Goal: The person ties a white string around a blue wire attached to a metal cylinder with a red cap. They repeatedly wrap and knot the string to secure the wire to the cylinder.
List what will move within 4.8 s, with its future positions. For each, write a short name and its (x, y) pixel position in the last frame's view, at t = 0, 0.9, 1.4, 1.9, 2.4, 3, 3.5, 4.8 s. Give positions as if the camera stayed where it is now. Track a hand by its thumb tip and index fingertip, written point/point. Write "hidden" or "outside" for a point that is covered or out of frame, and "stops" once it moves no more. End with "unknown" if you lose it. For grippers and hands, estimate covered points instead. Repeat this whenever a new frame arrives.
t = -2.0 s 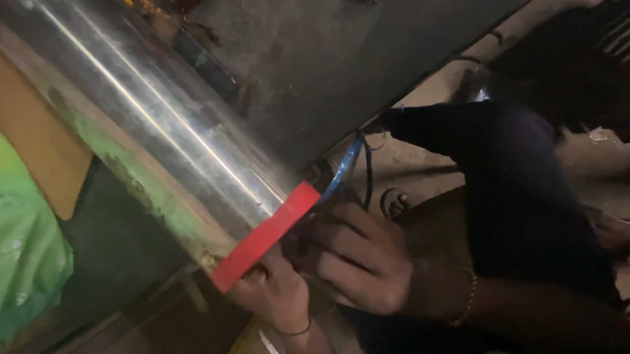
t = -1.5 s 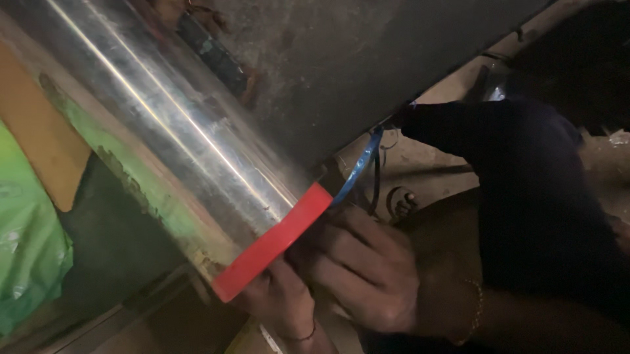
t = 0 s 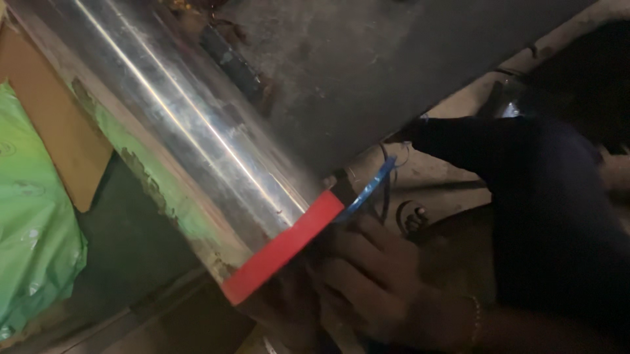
blue plastic strip: (368, 190) (376, 175) (376, 185) (368, 148) (448, 210) (354, 139) (310, 240) (435, 229)
left hand: (279, 252)/(277, 247) (285, 271)/(238, 242) (344, 296)/(313, 273) (279, 244)/(140, 225) (273, 209)/(258, 212) (300, 257)/(128, 296) (284, 269)/(175, 292) (282, 313)/(168, 258)
right hand: (312, 283)/(319, 262) (513, 193)/(478, 192) (424, 145)/(395, 174) (464, 110)/(437, 117) (511, 180)/(510, 159) (328, 282)/(351, 208) (340, 276)/(343, 261) (586, 217)/(598, 147)

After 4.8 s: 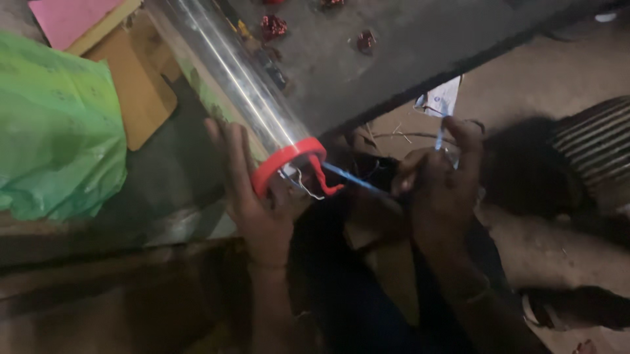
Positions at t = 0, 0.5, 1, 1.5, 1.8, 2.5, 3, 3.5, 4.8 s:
blue plastic strip: (369, 187) (346, 169) (346, 174) (366, 186) (347, 180) (348, 170) (353, 187) (327, 173) (334, 205)
left hand: (275, 168)/(230, 127) (287, 157)/(239, 135) (269, 153)/(227, 156) (281, 154)/(246, 147) (286, 160)/(247, 142) (279, 173)/(279, 171) (285, 173)/(241, 148) (280, 178)/(268, 162) (315, 189)/(308, 184)
right hand: (427, 157)/(435, 127) (382, 194)/(367, 189) (376, 199)/(361, 190) (400, 186)/(399, 179) (375, 203)/(375, 179) (389, 168)/(374, 138) (374, 177)/(372, 156) (326, 197)/(308, 172) (368, 210)/(365, 205)

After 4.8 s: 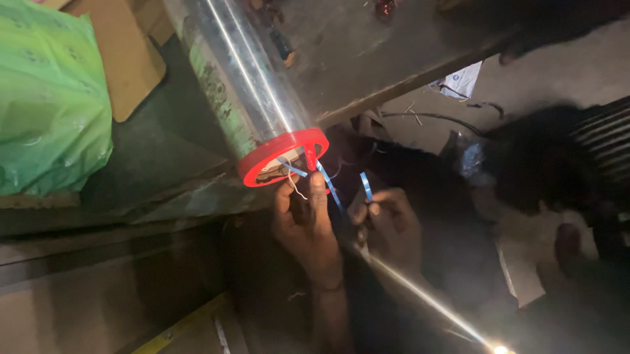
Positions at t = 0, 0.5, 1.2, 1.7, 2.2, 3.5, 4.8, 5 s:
blue plastic strip: (337, 200) (341, 204) (351, 194) (346, 185) (328, 211) (286, 173) stops
left hand: (317, 183)/(309, 176) (311, 211)/(305, 199) (298, 192)/(306, 182) (293, 186)/(291, 176) (311, 224)/(306, 209) (301, 199)/(280, 192) (295, 190)/(288, 182) (293, 192)/(286, 189)
right hand: (375, 208)/(371, 202) (383, 205)/(380, 196) (393, 195)/(393, 192) (387, 193)/(390, 178) (353, 214)/(342, 202) (300, 162)/(287, 140) (316, 171)/(288, 146) (322, 172)/(303, 154)

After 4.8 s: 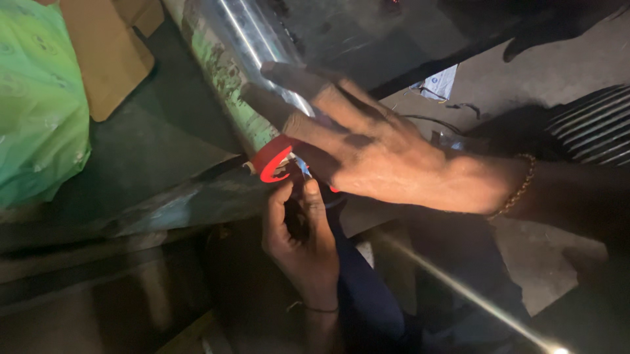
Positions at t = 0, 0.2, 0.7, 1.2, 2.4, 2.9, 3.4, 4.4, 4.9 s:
blue plastic strip: (304, 169) (302, 169) (312, 184) (324, 168) (335, 214) (311, 202) (316, 195) (347, 236) (333, 261)
white string: (303, 172) (302, 174) (310, 190) outside (213, 170) stops
left hand: (311, 185)/(303, 178) (310, 188)/(302, 185) (317, 205)/(310, 209) (298, 319)/(291, 324) (313, 220)/(319, 200) (297, 231)/(321, 238) (335, 210)/(321, 196) (326, 204)/(313, 194) (293, 222)/(262, 217)
right hand: (332, 164)/(304, 137) (337, 166)/(317, 146) (314, 153)/(297, 133) (441, 257)/(429, 232) (372, 261)/(369, 249) (397, 200)/(382, 180) (342, 186)/(330, 170) (317, 190)/(304, 177) (314, 188)/(304, 184)

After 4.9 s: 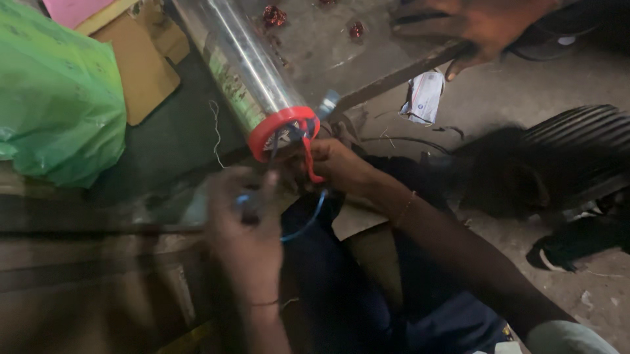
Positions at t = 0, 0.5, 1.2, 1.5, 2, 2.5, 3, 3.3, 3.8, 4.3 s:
blue plastic strip: (307, 222) (314, 133) (297, 148) (300, 161) (302, 151) (310, 138) (306, 208) (302, 221) (305, 204) (297, 210)
red twisted lead wire: (309, 159) (309, 159) (309, 159) (309, 159) (309, 159) (289, 157) (276, 152) (280, 146) (286, 139) (287, 157)
left hand: (273, 182)/(250, 179) (309, 162)/(301, 137) (303, 177)/(301, 153) (321, 181)/(310, 167) (326, 181)/(319, 173) (303, 187)/(300, 179) (273, 178)/(266, 176) (280, 160)/(268, 161) (293, 150)/(275, 157) (298, 183)/(279, 171)
right hand: (296, 172)/(288, 168) (309, 162)/(298, 160) (313, 154)/(294, 151) (309, 157)/(299, 155) (320, 152)/(305, 148) (328, 145)/(324, 133) (311, 161)/(300, 125) (309, 168)/(301, 122) (318, 159)/(307, 122) (309, 159)/(294, 129)

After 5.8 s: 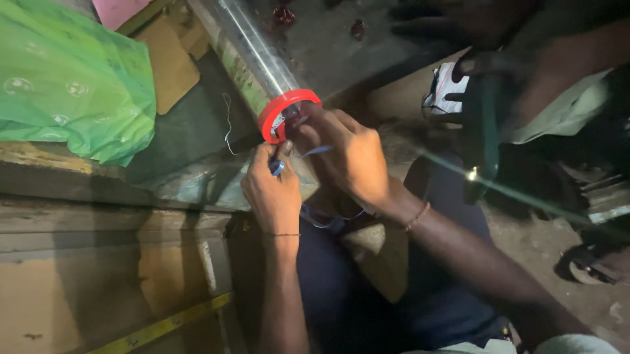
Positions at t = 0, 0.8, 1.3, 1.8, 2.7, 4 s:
blue plastic strip: (307, 157) (296, 160) (277, 203) (288, 204) (287, 168) (279, 226)
red twisted lead wire: (282, 133) (279, 134) (270, 137) (269, 139) (270, 145) (257, 148)
left hand: (287, 143)/(281, 147) (286, 146)/(281, 145) (278, 146)/(273, 159) (273, 150)/(276, 156) (277, 157)/(260, 159) (281, 169)/(273, 147)
right hand: (312, 140)/(312, 113) (294, 131)/(301, 106) (270, 139)/(273, 133) (273, 165)/(267, 140) (303, 198)/(303, 193) (271, 156)/(268, 134)

